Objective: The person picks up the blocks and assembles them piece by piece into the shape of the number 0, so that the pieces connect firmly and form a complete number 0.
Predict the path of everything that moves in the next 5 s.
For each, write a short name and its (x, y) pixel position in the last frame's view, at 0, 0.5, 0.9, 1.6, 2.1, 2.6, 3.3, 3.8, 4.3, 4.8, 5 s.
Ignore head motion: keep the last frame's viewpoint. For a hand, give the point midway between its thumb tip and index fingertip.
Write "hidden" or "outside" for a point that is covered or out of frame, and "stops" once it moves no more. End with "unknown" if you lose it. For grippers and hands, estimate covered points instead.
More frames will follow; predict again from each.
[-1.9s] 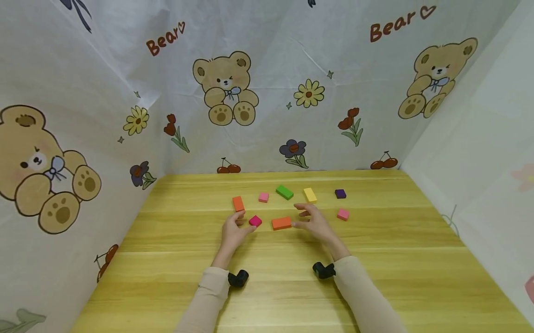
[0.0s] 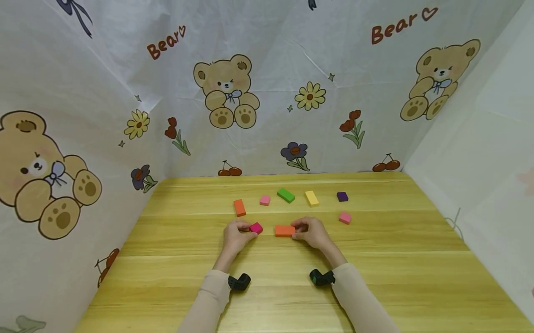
magenta square block: (256, 228) (257, 234) (261, 241) (257, 258) (262, 265) stops
orange rectangular block: (285, 231) (287, 238) (289, 246) (286, 266) (285, 273) stops
left hand: (258, 231) (258, 238) (263, 245) (260, 264) (265, 271) stops
right hand: (295, 232) (298, 238) (301, 247) (298, 268) (296, 275) (295, 278) (295, 278) (315, 247) (356, 209) (351, 216) (351, 218)

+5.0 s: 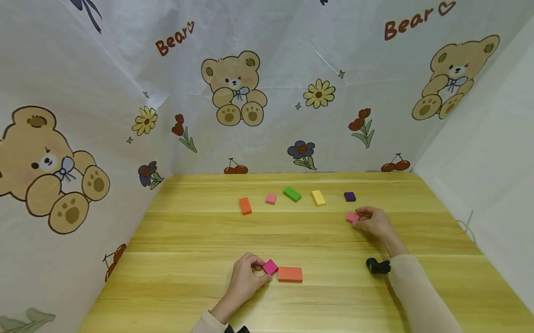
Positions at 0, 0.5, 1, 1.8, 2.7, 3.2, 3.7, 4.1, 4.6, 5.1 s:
pink square block: (352, 217) (352, 218) (352, 222) (327, 243) (315, 259) (311, 264) stops
right hand: (358, 219) (359, 220) (357, 223) (333, 246) (320, 263) (316, 268) (314, 270) (313, 270) (313, 267) (328, 224)

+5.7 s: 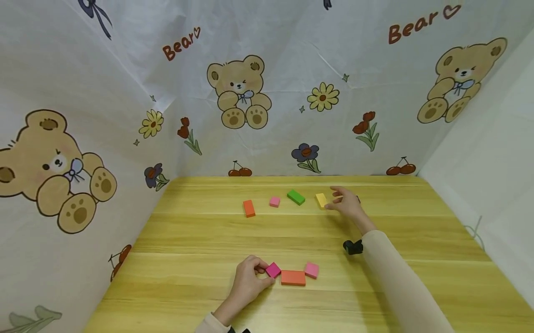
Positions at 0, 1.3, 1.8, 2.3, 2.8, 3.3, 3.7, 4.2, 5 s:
yellow rectangular block: (322, 201) (321, 201) (322, 202) (323, 210) (324, 223) (320, 238) (316, 245) (314, 248) (312, 249)
right hand: (332, 196) (327, 202) (328, 204) (329, 210) (330, 224) (326, 241) (321, 247) (319, 251) (318, 251)

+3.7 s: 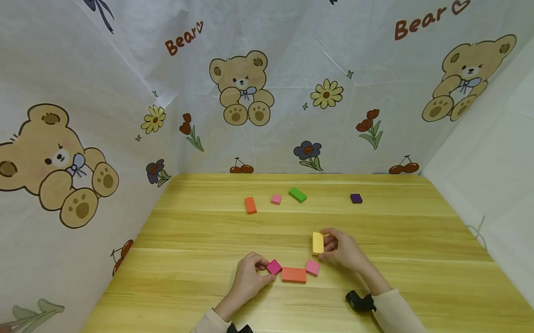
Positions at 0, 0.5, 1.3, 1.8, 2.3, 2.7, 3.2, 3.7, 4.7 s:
right hand: (323, 246) (321, 250) (320, 249) (319, 248) (318, 249) (318, 248) (320, 248) (319, 258) (318, 261)

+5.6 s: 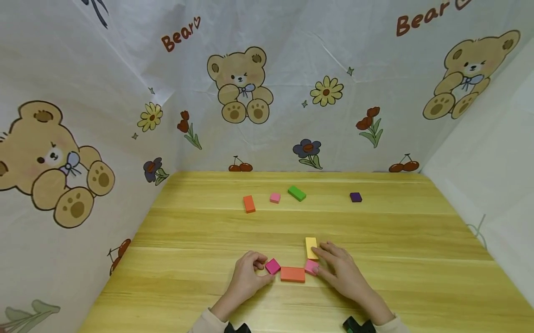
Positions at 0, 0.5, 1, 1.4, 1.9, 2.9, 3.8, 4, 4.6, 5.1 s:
orange rectangular block: (249, 203) (249, 203) (249, 203) (249, 203) (249, 203) (250, 205) (246, 205) (247, 209) (253, 222) (262, 236)
left hand: (275, 271) (253, 233) (248, 208) (251, 202) (250, 204) (252, 205) (248, 206) (248, 210) (254, 222) (264, 237)

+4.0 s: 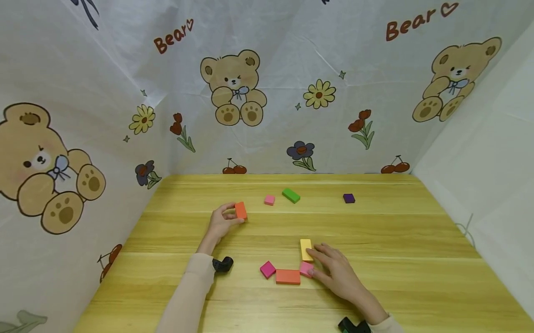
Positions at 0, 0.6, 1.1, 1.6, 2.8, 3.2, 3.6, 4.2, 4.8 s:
orange rectangular block: (241, 211) (248, 225) (257, 238) (264, 245) stops
left hand: (242, 212) (249, 225) (258, 239) (265, 247) stops

